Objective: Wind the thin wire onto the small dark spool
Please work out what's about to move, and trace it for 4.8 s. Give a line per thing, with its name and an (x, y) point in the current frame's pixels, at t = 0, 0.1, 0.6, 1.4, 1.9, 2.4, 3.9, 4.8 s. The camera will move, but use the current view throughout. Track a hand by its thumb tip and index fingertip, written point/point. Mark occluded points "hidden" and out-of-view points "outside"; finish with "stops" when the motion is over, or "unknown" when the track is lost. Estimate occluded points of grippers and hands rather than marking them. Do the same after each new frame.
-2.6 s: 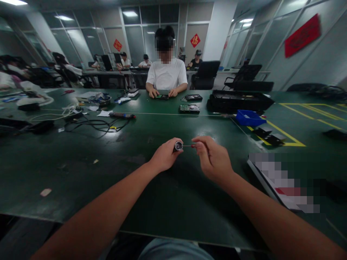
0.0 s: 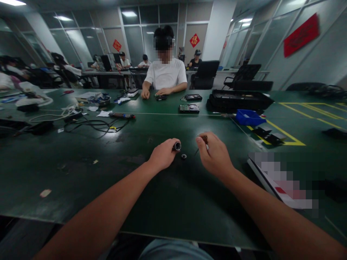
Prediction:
thin metal tool with red handle: (198, 149) (195, 147) hidden hidden hidden (197, 146) (190, 141) (192, 144)
small round metal end cap: (184, 156) (184, 156) (183, 159) (182, 152) (181, 147) (183, 150) (175, 142) (176, 143)
left hand: (178, 149)/(181, 145) (178, 150)/(180, 145) (178, 151)/(180, 147) (180, 151)/(183, 146) (181, 152)/(186, 147) (186, 154)/(189, 149) (179, 146)/(180, 139) (179, 148)/(180, 141)
right hand: (197, 139)/(196, 141) (194, 143)/(191, 142) (185, 162)/(186, 159) (188, 165)/(186, 166) (185, 154)/(181, 149) (187, 149)/(187, 142) (197, 141)/(193, 134) (192, 144)/(197, 147)

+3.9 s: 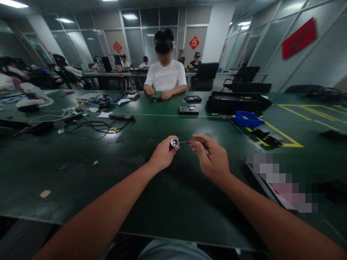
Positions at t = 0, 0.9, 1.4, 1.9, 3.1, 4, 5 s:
thin metal tool with red handle: (189, 142) (191, 145) (192, 145) (197, 139) (192, 146) (198, 140) (189, 146)
right hand: (196, 142)/(193, 135) (191, 145)/(197, 148) (195, 145)/(192, 138) (210, 131)/(204, 134) (194, 146)/(192, 143) (208, 134)/(203, 136) (193, 150)/(188, 149)

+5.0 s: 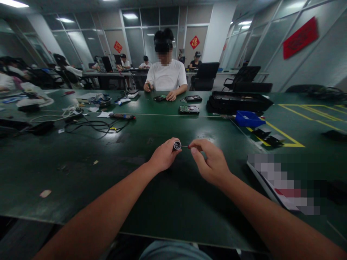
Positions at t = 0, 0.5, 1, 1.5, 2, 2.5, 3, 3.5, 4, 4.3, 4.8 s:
thin metal tool with red handle: (189, 147) (195, 142) (197, 142) (191, 146) (191, 146) (199, 141) (195, 142) (192, 145) (197, 140) (198, 141) (193, 144)
right hand: (193, 150)/(189, 149) (202, 138)/(196, 139) (205, 135)/(200, 137) (191, 145)/(196, 150) (194, 145)/(192, 142) (210, 132)/(206, 136) (200, 137)/(198, 140) (196, 146)/(194, 145) (205, 134)/(200, 136) (207, 134)/(203, 136) (195, 141)/(198, 142)

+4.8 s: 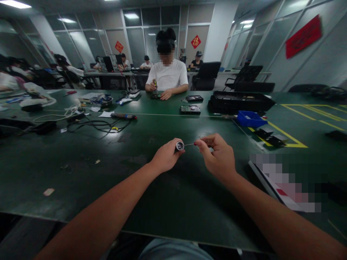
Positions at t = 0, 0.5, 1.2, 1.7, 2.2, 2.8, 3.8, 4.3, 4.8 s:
right hand: (197, 141)/(200, 142) (203, 137)/(198, 137) (196, 142)/(199, 145) (201, 139)/(198, 136) (208, 134)/(204, 136) (200, 139)/(198, 140) (209, 132)/(203, 137) (204, 137)/(200, 138) (198, 145)/(195, 140)

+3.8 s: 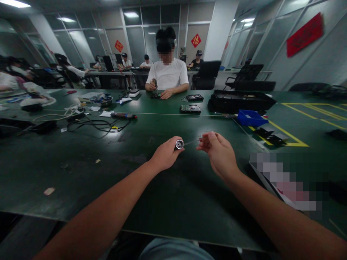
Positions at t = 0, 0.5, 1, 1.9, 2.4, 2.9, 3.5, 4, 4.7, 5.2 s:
thin metal tool with red handle: (198, 139) (197, 140) (194, 143) (199, 139) (197, 140) (191, 145) (193, 146) (195, 144) (201, 140) (198, 141)
right hand: (209, 131)/(203, 136) (204, 137)/(200, 137) (198, 144)/(195, 139) (210, 131)/(205, 134) (204, 136)/(200, 137) (192, 144)/(198, 149) (194, 143)/(196, 143) (201, 142)/(197, 133) (214, 132)/(207, 135) (207, 136)/(202, 136)

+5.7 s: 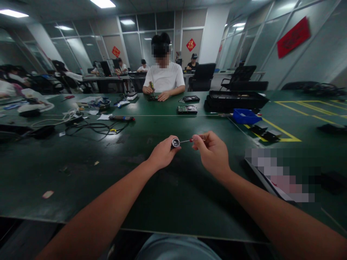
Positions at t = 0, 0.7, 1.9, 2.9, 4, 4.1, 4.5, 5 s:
right hand: (194, 136)/(196, 141) (192, 143)/(189, 142) (187, 142)/(193, 143) (203, 130)/(196, 133) (192, 140)/(191, 138) (193, 140)/(190, 137) (197, 134)/(194, 135) (203, 129)/(199, 132)

